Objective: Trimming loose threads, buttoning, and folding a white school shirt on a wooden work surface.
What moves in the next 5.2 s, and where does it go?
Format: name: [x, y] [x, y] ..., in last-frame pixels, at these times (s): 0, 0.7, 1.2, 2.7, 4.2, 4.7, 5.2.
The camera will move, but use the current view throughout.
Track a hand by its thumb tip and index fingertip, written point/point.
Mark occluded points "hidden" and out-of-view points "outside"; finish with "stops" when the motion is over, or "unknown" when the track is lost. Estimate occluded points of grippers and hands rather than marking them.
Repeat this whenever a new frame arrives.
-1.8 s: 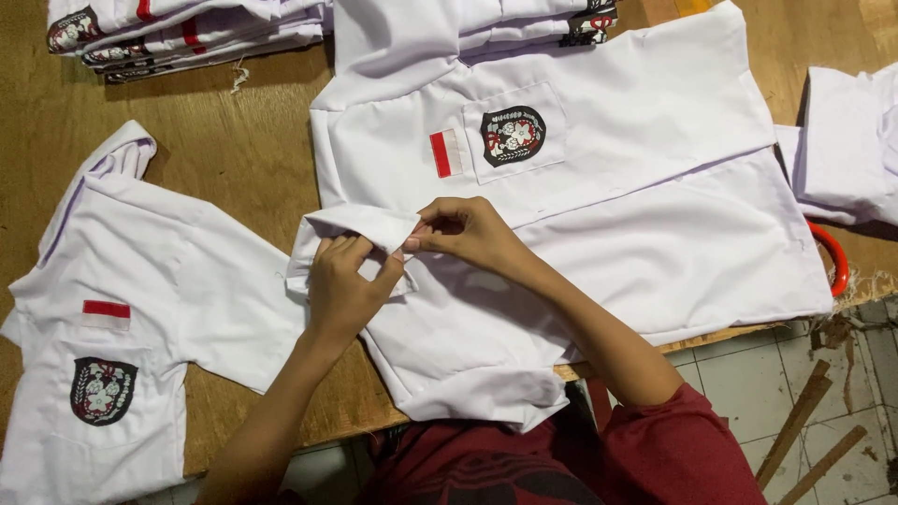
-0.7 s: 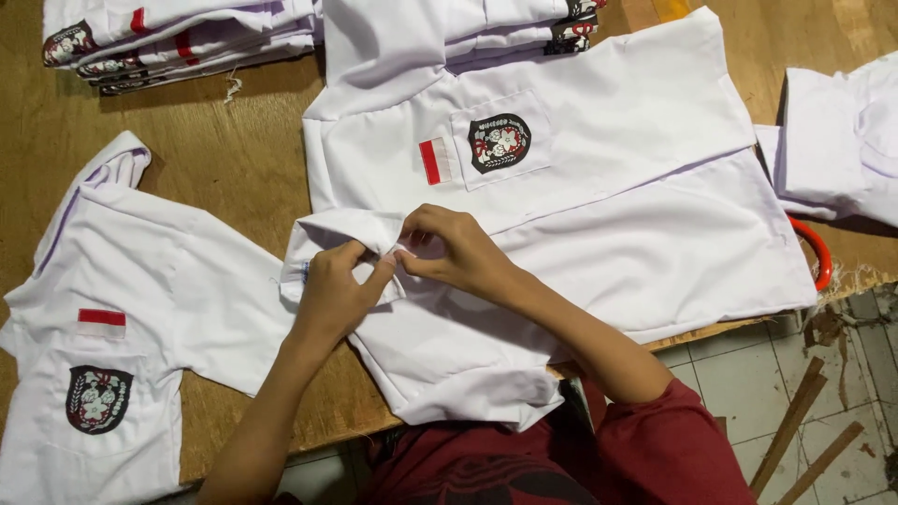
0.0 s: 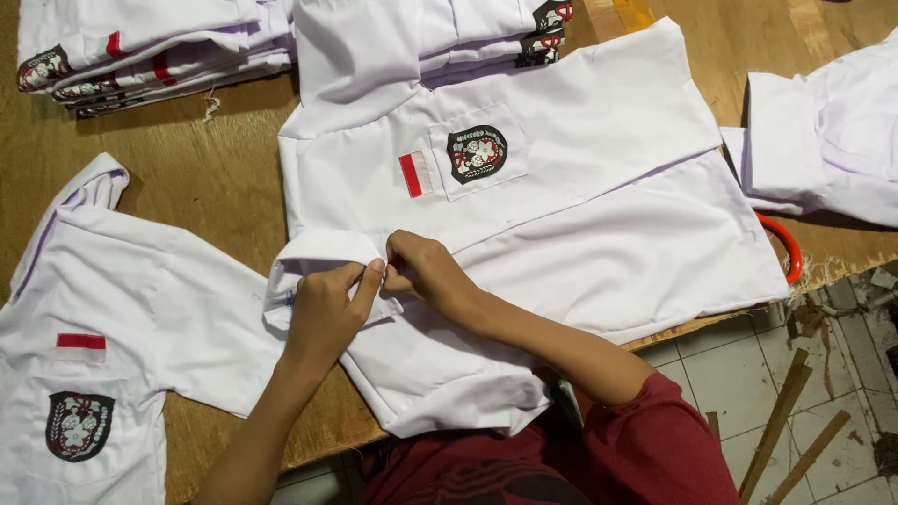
white short-sleeved school shirt: [502, 231] [481, 239] [481, 244] [425, 304] [473, 306] [480, 311] [482, 329]
left hand: [380, 265]/[361, 301] [323, 260]/[309, 289] [301, 278]/[286, 302] [209, 362]/[197, 337] [411, 387]/[391, 426] [307, 387]/[312, 348] [386, 269]/[383, 247]
right hand: [382, 277]/[393, 268] [615, 206]/[605, 190] [688, 148]/[700, 136] [364, 246]/[342, 183] [633, 372]/[612, 309] [683, 368]/[681, 387] [615, 201]/[625, 181]

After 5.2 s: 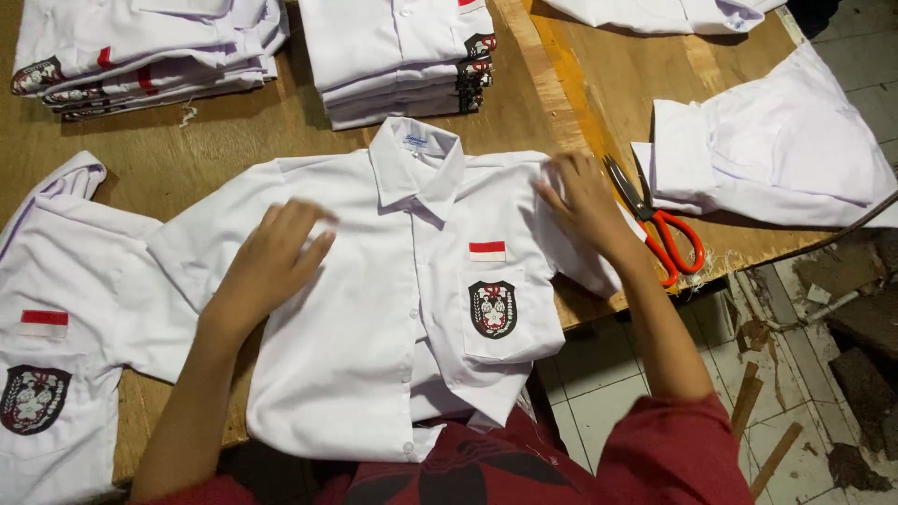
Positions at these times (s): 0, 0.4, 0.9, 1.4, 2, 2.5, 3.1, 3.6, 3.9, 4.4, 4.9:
white short-sleeved school shirt: [418, 295] [429, 292] [433, 298] [430, 296] [429, 283] [425, 281] [425, 278] [428, 277] [428, 286] [426, 276] [428, 275]
left hand: [332, 236]/[331, 220] [336, 155]/[321, 155] [414, 128]/[383, 124] [384, 124]/[389, 123] [372, 132]/[387, 122] [379, 125]/[384, 115] [377, 122]/[383, 113] [374, 118]/[382, 124] [372, 125]/[381, 137] [382, 114]/[386, 122] [367, 111]/[377, 144]
right hand: [535, 188]/[544, 173] [544, 136]/[561, 130] [430, 122]/[448, 115] [425, 124]/[427, 117] [442, 107]/[440, 108] [379, 146]/[392, 140] [377, 131]/[383, 128] [375, 118]/[374, 112] [419, 91]/[417, 86] [441, 119]/[434, 117] [435, 117]/[429, 112]

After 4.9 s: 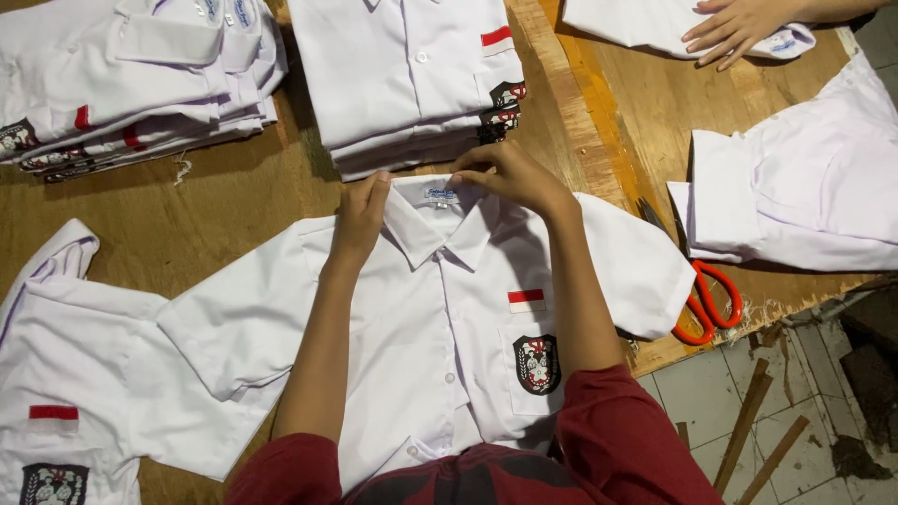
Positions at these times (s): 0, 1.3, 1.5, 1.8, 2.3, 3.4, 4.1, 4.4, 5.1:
white short-sleeved school shirt: [453, 359] [453, 359] [451, 358] [453, 360] [455, 339] [456, 316] stops
left hand: [381, 173]/[392, 206] [396, 179]/[391, 197] [393, 177]/[390, 190] [400, 178]/[389, 189] [388, 178]/[346, 200] [319, 197]/[310, 184] [437, 264]/[435, 259] [435, 263]/[427, 265] [427, 261]/[427, 279]
right hand: [457, 182]/[450, 175] [483, 196]/[475, 184] [474, 191]/[469, 180] [480, 198]/[487, 193] [490, 156]/[532, 152] [551, 151]/[554, 129] [444, 275]/[459, 260] [447, 261]/[459, 257] [453, 265]/[461, 264]

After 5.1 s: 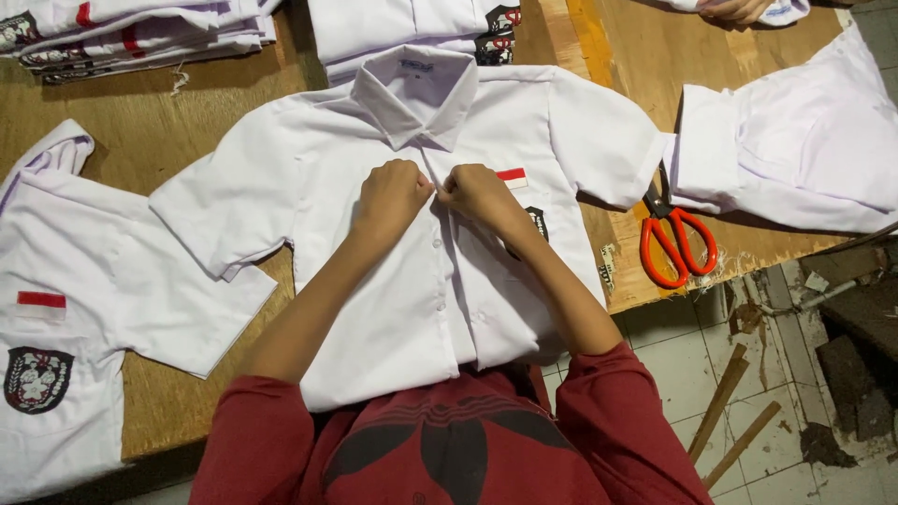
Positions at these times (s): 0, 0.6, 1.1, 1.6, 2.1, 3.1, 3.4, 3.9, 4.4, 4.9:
left hand: [416, 188]/[415, 205] [425, 185]/[422, 179] [426, 181]/[424, 175] [425, 180]/[425, 176] [423, 179]/[423, 175] [422, 176]/[422, 173] [422, 176]/[421, 172] [421, 177]/[422, 173] [423, 176]/[423, 173] [417, 173]/[423, 164]
right hand: [442, 197]/[450, 199] [448, 182]/[449, 184] [435, 175]/[437, 176] [435, 177]/[436, 176] [445, 185]/[445, 192] [438, 171]/[437, 172] [437, 174]/[437, 177] [437, 169]/[437, 170] [434, 172]/[437, 172] [425, 187]/[434, 178]

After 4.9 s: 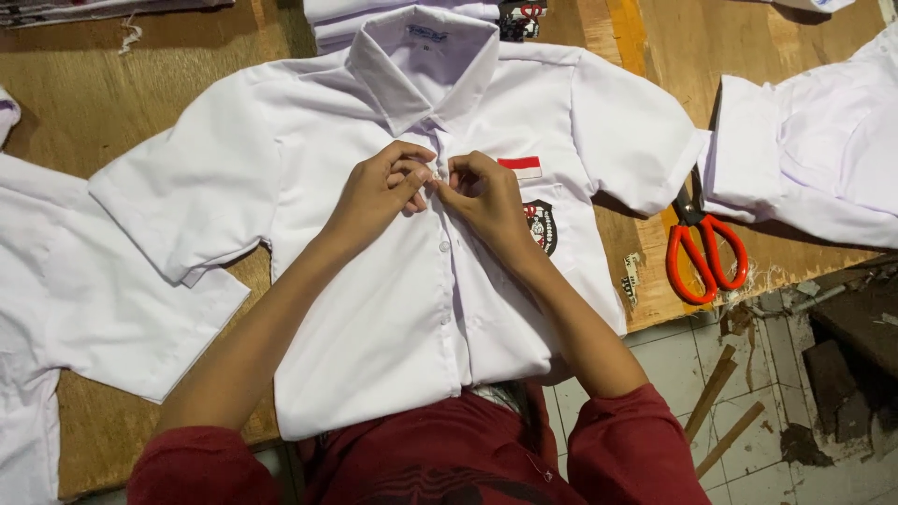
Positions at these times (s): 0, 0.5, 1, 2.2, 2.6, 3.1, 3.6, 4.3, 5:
left hand: [424, 171]/[431, 160] [420, 169]/[431, 159] [415, 170]/[440, 168] [444, 169]/[434, 164] [438, 166]/[432, 174] [450, 174]/[442, 174] [448, 173]/[439, 183] [441, 171]/[435, 167] [398, 154]/[407, 106]
right hand: [432, 187]/[443, 176] [434, 183]/[445, 176] [438, 182]/[452, 173] [447, 179]/[461, 170] [451, 176]/[457, 170] [457, 176]/[459, 167] [451, 179]/[451, 182] [464, 159]/[461, 160] [462, 143]/[458, 94]

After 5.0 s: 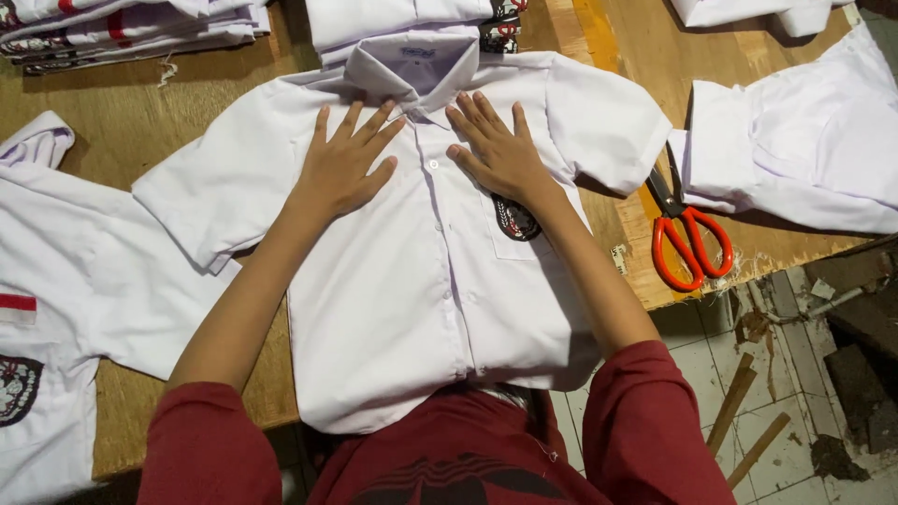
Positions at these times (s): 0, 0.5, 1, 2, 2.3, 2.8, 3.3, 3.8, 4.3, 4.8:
left hand: [394, 159]/[401, 118] [431, 170]/[441, 134] [433, 243]/[432, 230] [442, 237]/[438, 232] [440, 235]/[437, 229] [439, 230]/[434, 226] [444, 232]/[438, 218] [446, 229]/[443, 224] [452, 224]/[444, 221] [454, 213]/[441, 221]
right hand: [451, 148]/[447, 106] [432, 266]/[444, 220] [461, 260]/[460, 244] [449, 238]/[453, 234] [452, 236]/[454, 230] [441, 241]/[451, 234] [441, 239]/[450, 230] [446, 236]/[455, 231] [458, 237]/[463, 226] [452, 236]/[459, 220]

